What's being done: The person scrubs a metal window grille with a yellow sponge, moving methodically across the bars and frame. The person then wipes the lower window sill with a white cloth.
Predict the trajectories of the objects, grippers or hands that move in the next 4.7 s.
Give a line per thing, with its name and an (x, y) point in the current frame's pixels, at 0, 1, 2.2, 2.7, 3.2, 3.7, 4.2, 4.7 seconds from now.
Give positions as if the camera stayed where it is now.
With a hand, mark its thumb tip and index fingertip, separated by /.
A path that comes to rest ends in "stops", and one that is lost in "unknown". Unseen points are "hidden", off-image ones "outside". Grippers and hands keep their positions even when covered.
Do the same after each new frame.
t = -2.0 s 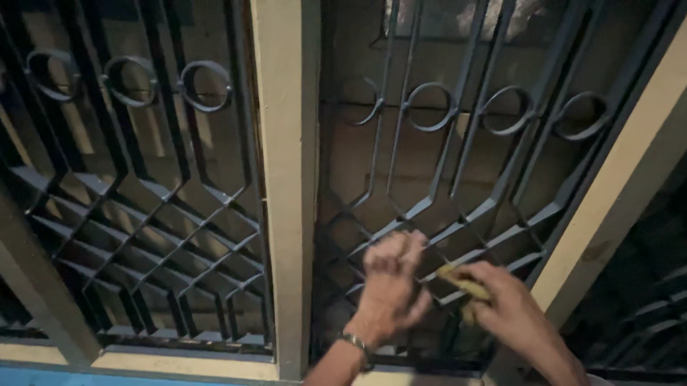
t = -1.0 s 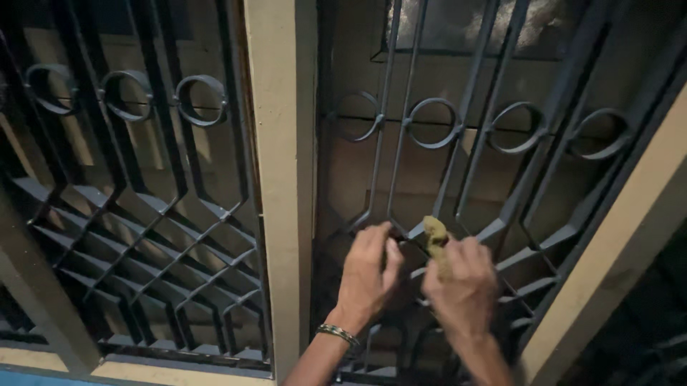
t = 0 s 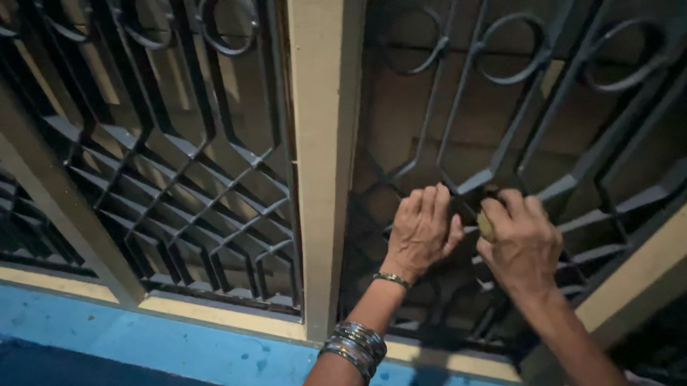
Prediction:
yellow sponge cloth: (486, 222) (504, 224) (510, 237) (471, 217) (453, 278) (439, 222) (427, 243) (455, 239)
left hand: (457, 215)/(443, 183) (458, 219)/(449, 189) (451, 220)/(446, 189) (459, 226)/(451, 189) (402, 253)/(400, 203) (416, 251)/(413, 211) stops
right hand: (488, 230)/(489, 200) (498, 247)/(497, 204) (510, 247)/(509, 214) (478, 239)/(477, 211) (455, 276)/(461, 259) (436, 212)/(450, 202) (427, 255)/(429, 216) (452, 247)/(457, 214)

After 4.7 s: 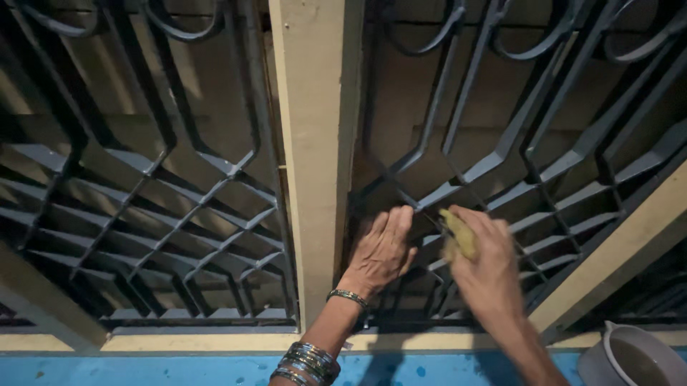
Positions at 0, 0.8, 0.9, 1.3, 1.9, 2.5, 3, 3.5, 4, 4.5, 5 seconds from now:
yellow sponge cloth: (459, 235) (432, 246) (439, 251) (436, 236) (446, 263) (496, 220) (439, 269) (445, 231) (437, 256) (428, 229) (431, 259)
left hand: (412, 251)/(407, 208) (411, 246)/(408, 207) (411, 247)/(408, 207) (408, 247)/(408, 210) (408, 248)/(408, 209) (399, 261)/(405, 215) (404, 251)/(405, 213) stops
right hand: (457, 244)/(458, 208) (437, 275)/(434, 216) (445, 278)/(438, 215) (436, 244)/(440, 218) (452, 288)/(442, 229) (461, 239)/(457, 218) (448, 291)/(441, 233) (442, 231)/(451, 210) (435, 264)/(449, 241) (417, 226)/(429, 205) (438, 281)/(430, 228)

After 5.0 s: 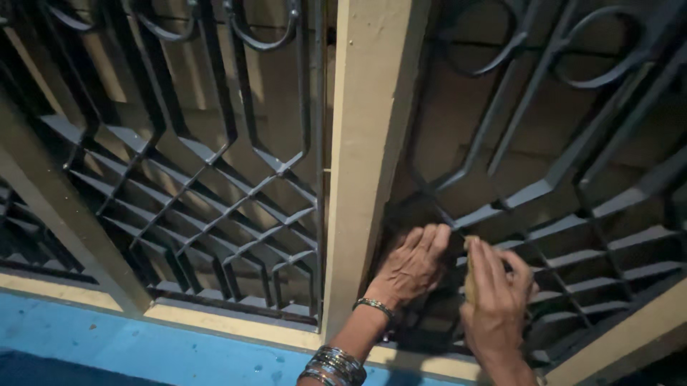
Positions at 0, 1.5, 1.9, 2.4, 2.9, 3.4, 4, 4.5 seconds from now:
yellow sponge cloth: (470, 279) (472, 257) (477, 284) (483, 265) (492, 284) (467, 247) (455, 263) (438, 287)
left hand: (441, 264)/(445, 224) (437, 271)/(445, 229) (442, 274)/(448, 228) (441, 274)/(449, 226) (417, 278)/(435, 234) (409, 271)/(429, 239) (411, 301)/(409, 248) (408, 309)/(401, 252)
right hand: (475, 304)/(474, 247) (477, 263)/(485, 228) (483, 302)/(484, 247) (492, 276)/(492, 230) (510, 309)/(501, 260) (464, 271)/(462, 222) (455, 267)/(464, 245) (440, 327)/(433, 275)

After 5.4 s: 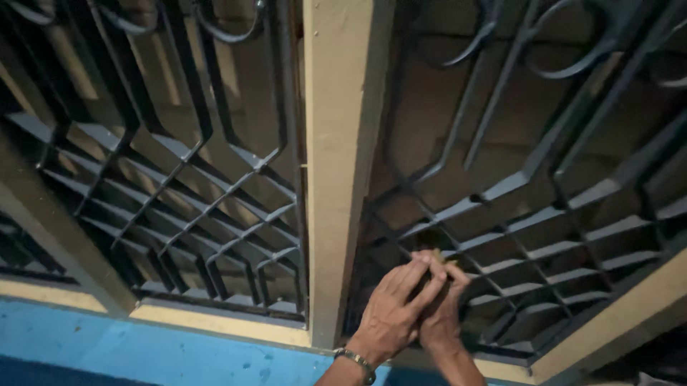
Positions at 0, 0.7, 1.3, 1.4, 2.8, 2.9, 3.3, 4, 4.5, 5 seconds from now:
yellow sponge cloth: (440, 261) (462, 283) (436, 278) (437, 280) hidden hidden (497, 309) (476, 291) (463, 280) (488, 305)
left hand: (423, 310)/(444, 274) (484, 364)/(497, 326) (438, 343)/(446, 305) (443, 345)/(449, 306) (506, 316)/(484, 274) (505, 315)/(484, 272) (531, 347)/(490, 281) (500, 322)/(488, 277) (500, 356)/(479, 303) (493, 350)/(481, 300)
right hand: (409, 287)/(419, 258) (461, 310)/(466, 282) (423, 302)/(434, 278) (432, 310)/(441, 282) (461, 306)/(474, 290) (463, 304)/(473, 289) (475, 321)/(487, 290) (477, 308)/(468, 293) (450, 337)/(456, 314) (486, 313)/(491, 291)

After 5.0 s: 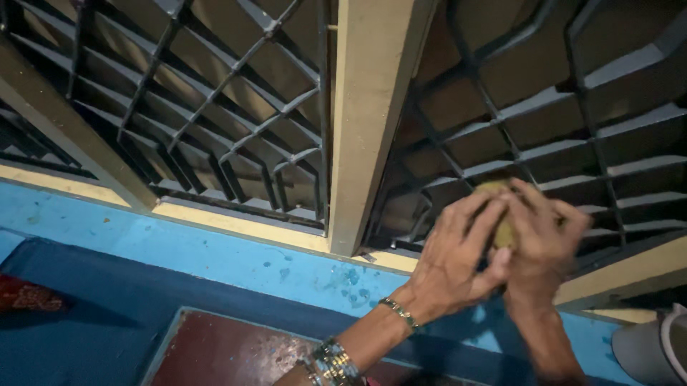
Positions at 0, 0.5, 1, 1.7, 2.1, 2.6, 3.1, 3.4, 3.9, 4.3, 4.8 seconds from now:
yellow sponge cloth: (502, 217) (500, 213) (498, 210) (528, 191) (512, 201) (450, 246) (470, 223) (440, 241) (452, 265) (491, 215) (460, 231)
left hand: (502, 258)/(495, 208) (523, 244)/(520, 198) (511, 268)/(508, 237) (551, 281)/(542, 228) (526, 266)/(524, 226) (504, 311)/(496, 266) (463, 244)/(462, 210) (436, 260)/(435, 227) (460, 282)/(437, 238) (501, 235)/(486, 196) (464, 248)/(456, 217)
right hand: (498, 228)/(507, 204) (467, 214)/(482, 203) (463, 234)/(474, 200) (497, 234)/(509, 208) (479, 234)/(491, 204) (458, 277)/(463, 255) (451, 227)/(463, 209) (431, 249)/(446, 220) (444, 272)/(450, 254) (470, 214)/(491, 205) (440, 227)/(456, 234)

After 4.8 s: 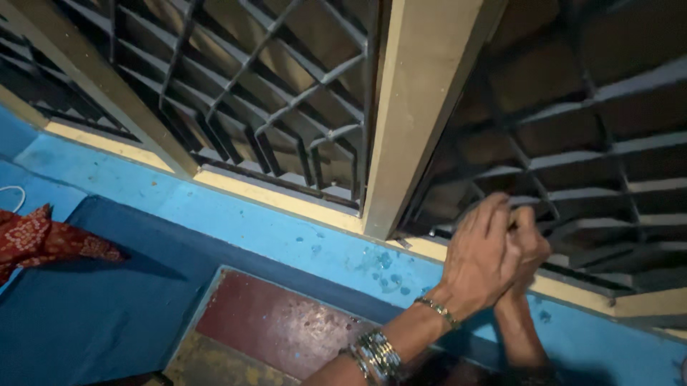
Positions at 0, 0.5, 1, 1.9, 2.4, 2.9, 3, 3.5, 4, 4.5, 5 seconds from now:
yellow sponge cloth: (512, 223) hidden hidden (586, 238) (538, 242) (514, 240) (513, 241) (510, 242) (507, 243) (493, 238) (516, 254)
left hand: (516, 242)/(509, 208) (473, 263)/(468, 232) (492, 258)/(480, 237) (562, 250)/(535, 211) (506, 251)/(509, 243) (513, 264)/(506, 234) (526, 263)/(515, 225) (533, 293)/(526, 255) (528, 283)/(519, 255) (529, 296)/(516, 254) (521, 284)/(512, 248)
right hand: (489, 216)/(507, 225) (452, 238)/(465, 240) (469, 234)/(475, 238) (561, 241)/(602, 227) (522, 260)/(546, 230) (502, 262)/(515, 244) (484, 253)/(499, 232) (472, 276)/(484, 260) (471, 272)/(483, 254) (474, 279)/(489, 255) (464, 273)/(477, 255)

